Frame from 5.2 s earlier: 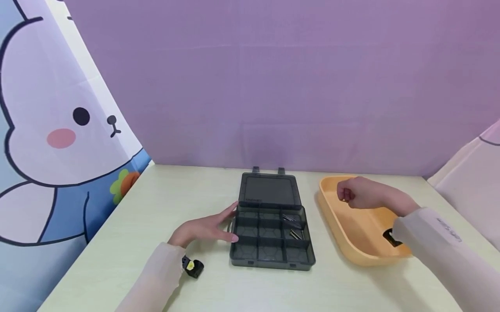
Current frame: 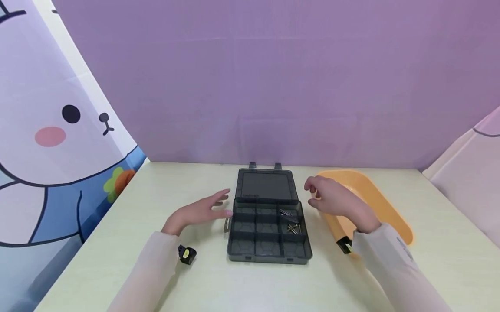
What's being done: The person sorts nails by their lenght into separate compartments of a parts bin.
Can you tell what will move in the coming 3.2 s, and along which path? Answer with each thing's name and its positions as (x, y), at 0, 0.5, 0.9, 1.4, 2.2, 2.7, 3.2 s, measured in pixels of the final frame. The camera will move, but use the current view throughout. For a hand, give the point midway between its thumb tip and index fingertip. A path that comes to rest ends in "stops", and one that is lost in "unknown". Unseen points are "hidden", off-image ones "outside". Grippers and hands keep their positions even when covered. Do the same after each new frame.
left hand: (229, 200) (221, 171) (222, 169) (228, 174) stops
right hand: (306, 197) (291, 182) (289, 174) (298, 172) (300, 176) (301, 172) unknown

